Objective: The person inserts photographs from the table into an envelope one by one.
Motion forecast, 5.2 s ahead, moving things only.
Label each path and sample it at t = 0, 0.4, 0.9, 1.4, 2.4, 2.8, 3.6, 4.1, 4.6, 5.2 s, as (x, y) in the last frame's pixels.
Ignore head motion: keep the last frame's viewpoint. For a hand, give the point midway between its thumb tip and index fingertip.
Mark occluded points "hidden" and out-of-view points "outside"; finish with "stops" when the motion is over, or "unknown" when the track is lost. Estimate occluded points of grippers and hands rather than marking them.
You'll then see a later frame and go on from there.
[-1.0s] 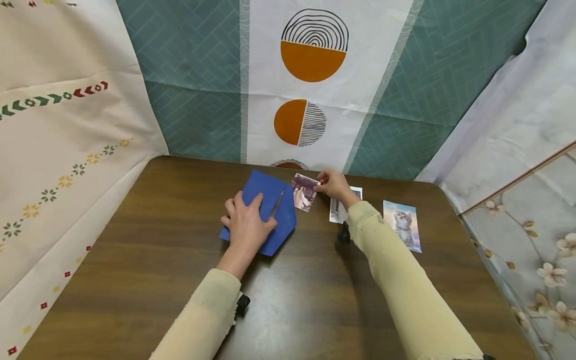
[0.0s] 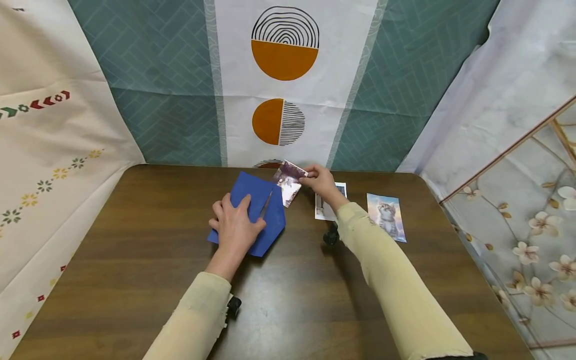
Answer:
photo of a woman in a pink dress: (289, 183) (294, 182) (300, 181) (300, 187) (288, 211) (289, 209) (276, 203) stops
left hand: (252, 206) (253, 206) (251, 206) (252, 203) (252, 198) (252, 197) (255, 196) stops
right hand: (299, 176) (308, 170) (315, 168) (314, 175) (297, 194) (296, 192) (284, 188) (282, 188) (278, 186) (277, 184)

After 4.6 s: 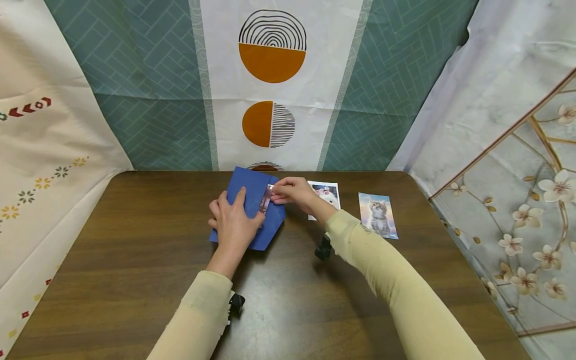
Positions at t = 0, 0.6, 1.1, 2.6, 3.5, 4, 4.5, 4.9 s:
right hand: (270, 189) (269, 186) (272, 181) (282, 183) (325, 176) (334, 175) stops

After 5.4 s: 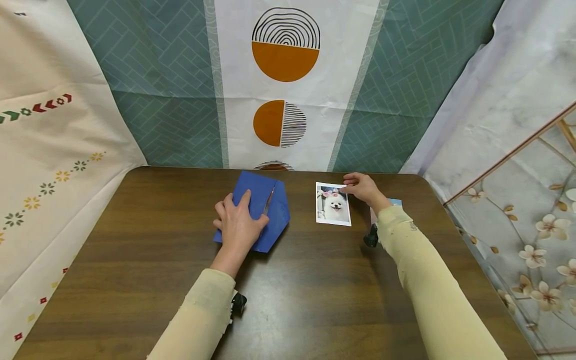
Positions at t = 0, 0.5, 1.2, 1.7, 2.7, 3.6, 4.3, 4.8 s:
photo of a white dog: (333, 204) (330, 206) (328, 205) (320, 199) (313, 207) (297, 218) (290, 220) (284, 212)
right hand: (340, 183) (338, 186) (338, 188) (335, 182) (325, 186) (306, 195) (297, 196) (292, 190)

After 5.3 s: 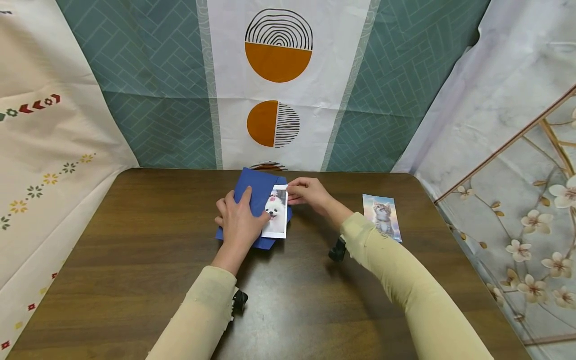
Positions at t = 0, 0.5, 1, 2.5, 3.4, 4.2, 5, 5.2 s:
right hand: (283, 190) (280, 189) (280, 190) (275, 188) (295, 184) (353, 183) (389, 189) (392, 192)

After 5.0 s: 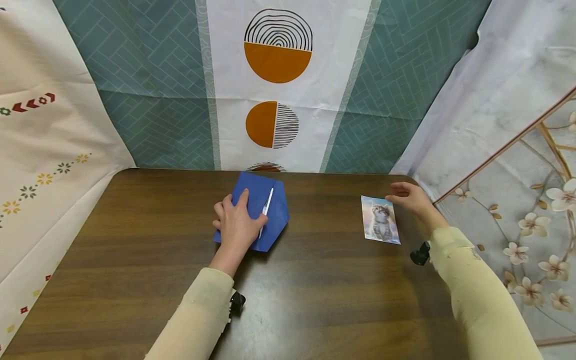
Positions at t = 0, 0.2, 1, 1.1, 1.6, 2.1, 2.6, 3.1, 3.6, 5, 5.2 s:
photo of a grey kitten: (380, 220) (380, 220) (380, 220) (380, 220) (380, 219) (378, 219) (364, 213) (348, 207) (324, 210) (286, 221) (283, 217)
right hand: (387, 191) (390, 194) (387, 202) (386, 202) (384, 204) (383, 204) (376, 193) (362, 186) (336, 187) (291, 197) (288, 194)

